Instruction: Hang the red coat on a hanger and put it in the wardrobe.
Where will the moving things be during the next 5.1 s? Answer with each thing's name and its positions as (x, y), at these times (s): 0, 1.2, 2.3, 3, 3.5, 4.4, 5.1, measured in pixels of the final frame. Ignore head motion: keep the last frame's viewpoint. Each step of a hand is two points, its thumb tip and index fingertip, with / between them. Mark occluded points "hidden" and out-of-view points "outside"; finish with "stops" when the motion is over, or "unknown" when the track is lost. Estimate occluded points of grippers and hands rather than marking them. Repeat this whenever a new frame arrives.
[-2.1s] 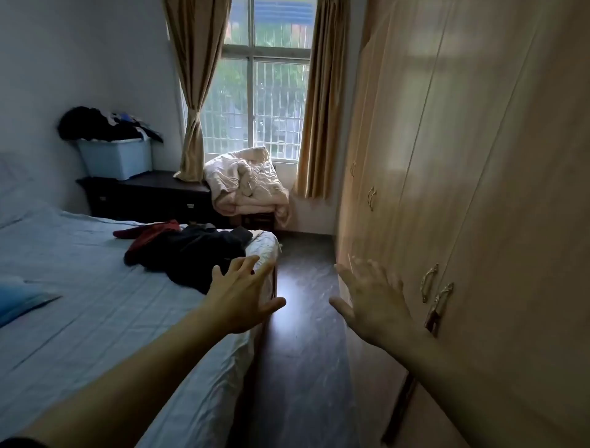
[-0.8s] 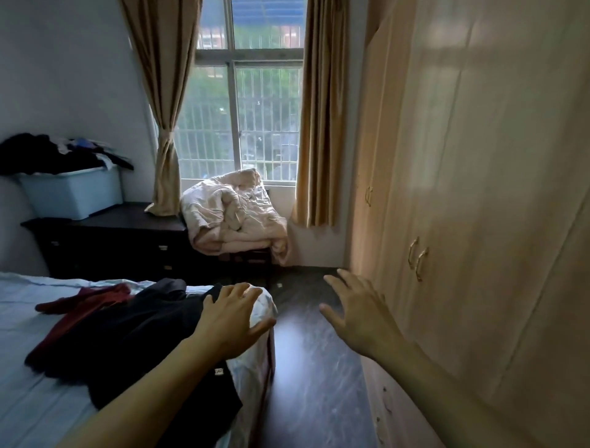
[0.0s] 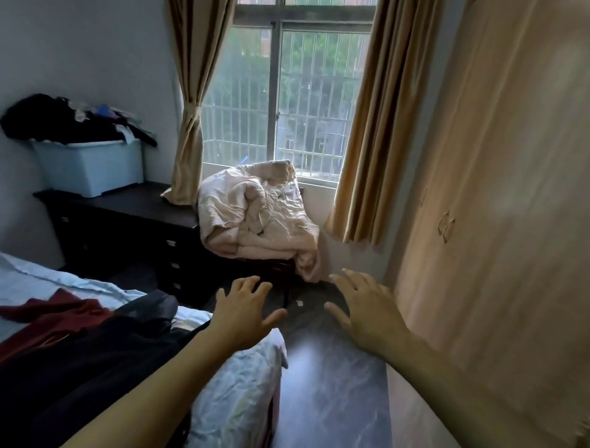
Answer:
left hand: (285, 309)/(270, 280) (174, 273)/(147, 271) (189, 243)/(164, 249) (166, 234)/(148, 243) (122, 258)/(101, 269) (58, 324)/(35, 332) (63, 326)/(41, 335)
right hand: (327, 299)/(331, 270) (191, 258)/(181, 245) (200, 230)/(185, 226) (173, 227)/(156, 224) (130, 248)/(111, 248) (73, 317)/(50, 324) (82, 329)/(55, 335)

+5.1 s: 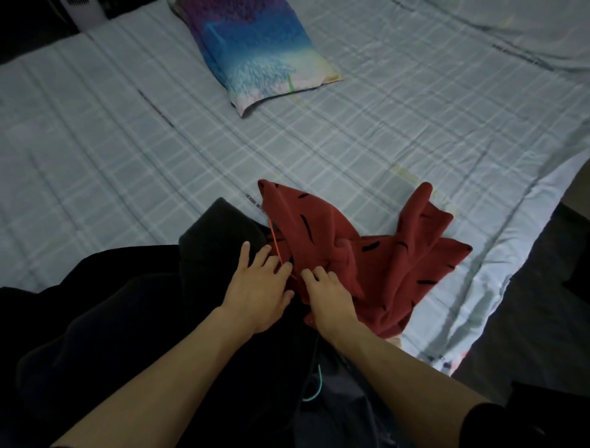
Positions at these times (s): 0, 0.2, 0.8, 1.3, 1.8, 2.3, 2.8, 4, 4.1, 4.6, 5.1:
red coat on an orange hanger: (355, 259) (357, 259) (364, 274) (392, 293) (388, 298) (393, 308) (413, 305) (444, 283) (467, 291) hidden hidden
left hand: (293, 288)/(291, 258) (291, 281)/(287, 252) (306, 247)/(298, 219) (329, 262)/(329, 216) (300, 271)/(319, 253) (347, 275)/(372, 275) (421, 287)/(449, 267) (496, 143)/(488, 122) outside unknown
right hand: (310, 311)/(303, 273) (322, 309)/(313, 280) (433, 294)/(413, 259) (535, 336)/(504, 291) (532, 345)/(513, 314) (563, 367)/(514, 319) outside outside outside unknown

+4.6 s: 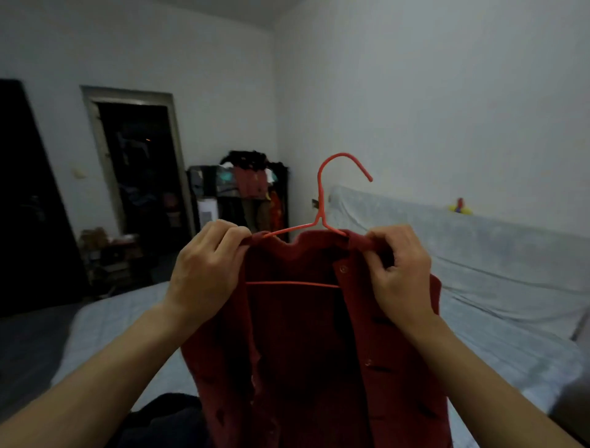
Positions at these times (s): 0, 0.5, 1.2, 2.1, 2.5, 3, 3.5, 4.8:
red coat on an orange hanger: (309, 346) outside hidden hidden hidden hidden hidden hidden
left hand: (246, 239)/(245, 237) outside unknown
right hand: (365, 246)/(367, 242) (89, 218)/(91, 209) unknown

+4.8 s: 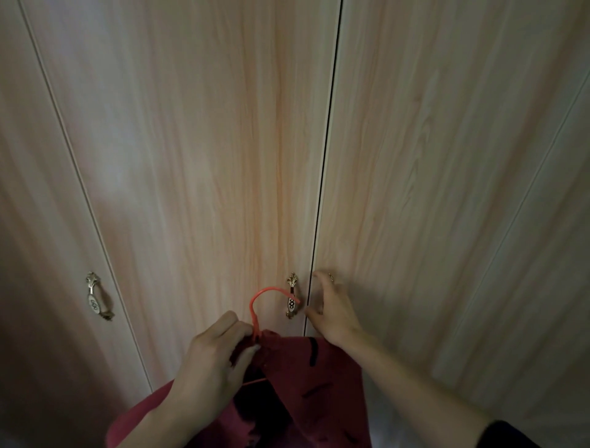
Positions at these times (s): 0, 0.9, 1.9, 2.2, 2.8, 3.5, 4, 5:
red coat on an orange hanger: (272, 397) outside outside outside outside outside outside outside
right wooden wardrobe door: (424, 185) (439, 198) (582, 251) outside outside outside stops
left hand: (260, 344)/(254, 343) (253, 393)/(246, 390) outside outside outside outside/(554, 433) (474, 413)/(486, 403) (339, 326)/(332, 323)
right hand: (307, 308)/(311, 273) (337, 338)/(327, 304) outside outside outside outside/(567, 433) (486, 443)/(500, 410) (387, 359)/(405, 369)

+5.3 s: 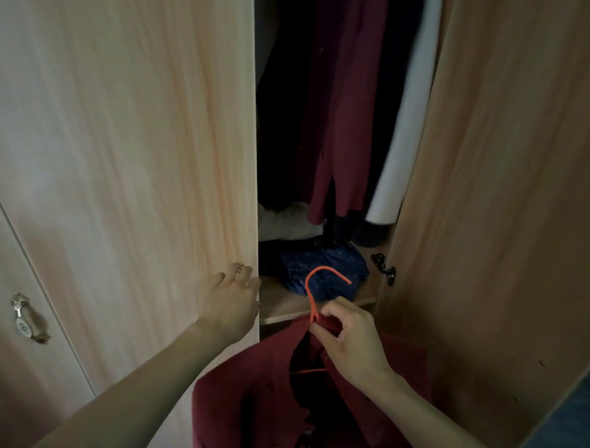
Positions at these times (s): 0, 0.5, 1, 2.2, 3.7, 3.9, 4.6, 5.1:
red coat on an orange hanger: (300, 393) (305, 377) (323, 401) outside outside outside outside outside
left wooden wardrobe door: (147, 185) (159, 166) (144, 180) outside outside stops
left hand: (258, 302)/(254, 284) (254, 284)/(262, 255) (259, 299)/(260, 276) outside outside outside outside unknown
right hand: (310, 324)/(319, 326) (311, 317)/(320, 315) (334, 326)/(345, 325) outside outside outside (171, 416)/(145, 406) (202, 406)/(183, 388)

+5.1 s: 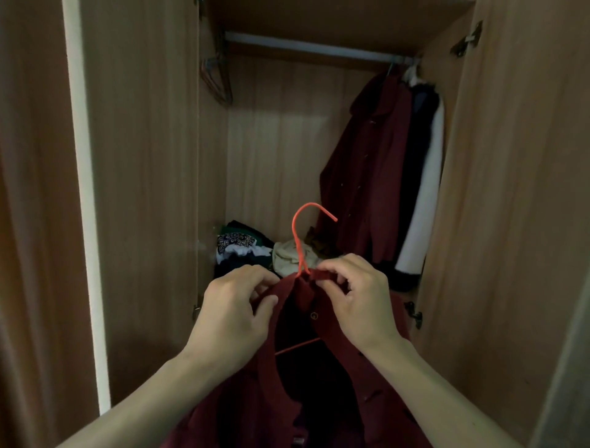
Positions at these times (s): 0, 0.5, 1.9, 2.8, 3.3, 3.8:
red coat on an orange hanger: (300, 369) (290, 334) (338, 264) (311, 264) (318, 274) (321, 271)
left hand: (274, 301)/(282, 291) (265, 264)/(272, 252) (353, 223)/(345, 211) (311, 230)/(296, 229) (323, 240)/(315, 236) (316, 229)/(325, 221)
right hand: (317, 279)/(316, 267) (312, 247)/(313, 235) (345, 203)/(343, 195) (303, 222)/(303, 217) (316, 225)/(311, 223) (329, 230)/(322, 228)

